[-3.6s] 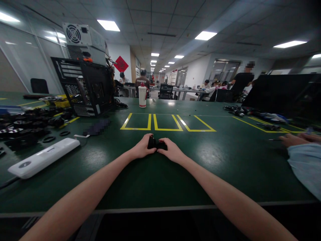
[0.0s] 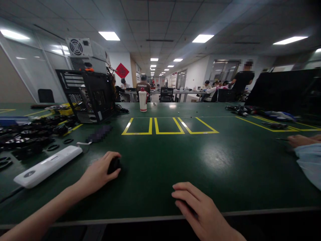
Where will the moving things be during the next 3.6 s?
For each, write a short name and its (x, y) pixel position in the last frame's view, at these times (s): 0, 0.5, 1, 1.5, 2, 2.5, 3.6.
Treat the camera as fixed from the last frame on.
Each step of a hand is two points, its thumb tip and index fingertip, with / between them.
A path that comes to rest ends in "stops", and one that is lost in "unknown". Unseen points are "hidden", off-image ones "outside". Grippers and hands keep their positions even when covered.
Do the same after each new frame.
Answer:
small black plastic part: (115, 165) (155, 144) (152, 144) stops
left hand: (120, 169)/(120, 157) (159, 148)/(157, 137) (157, 149)/(155, 136) (156, 152)/(156, 138) (156, 153)/(156, 138) stops
right hand: (182, 203)/(173, 197) (157, 140)/(156, 139) (156, 144)/(155, 141) (157, 148)/(156, 143) (156, 145)/(156, 141) (156, 149)/(156, 143) (156, 152)/(155, 143)

